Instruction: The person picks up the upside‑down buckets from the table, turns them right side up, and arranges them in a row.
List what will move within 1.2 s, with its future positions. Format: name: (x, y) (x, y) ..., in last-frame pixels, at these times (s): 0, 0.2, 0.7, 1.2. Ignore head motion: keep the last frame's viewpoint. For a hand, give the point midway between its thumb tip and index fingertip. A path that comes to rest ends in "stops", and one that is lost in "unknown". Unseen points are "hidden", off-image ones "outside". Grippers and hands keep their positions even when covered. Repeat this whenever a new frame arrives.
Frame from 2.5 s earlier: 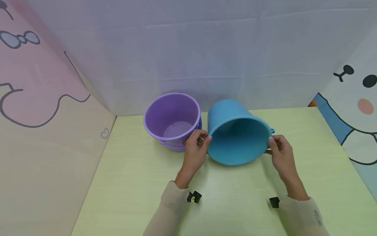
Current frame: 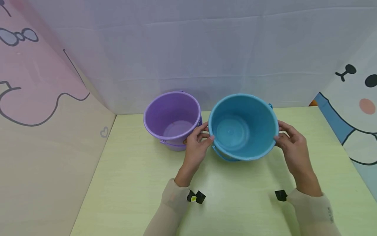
left hand: (210, 130) (211, 129) (215, 126) (215, 123)
right hand: (273, 127) (274, 125) (277, 119) (278, 115)

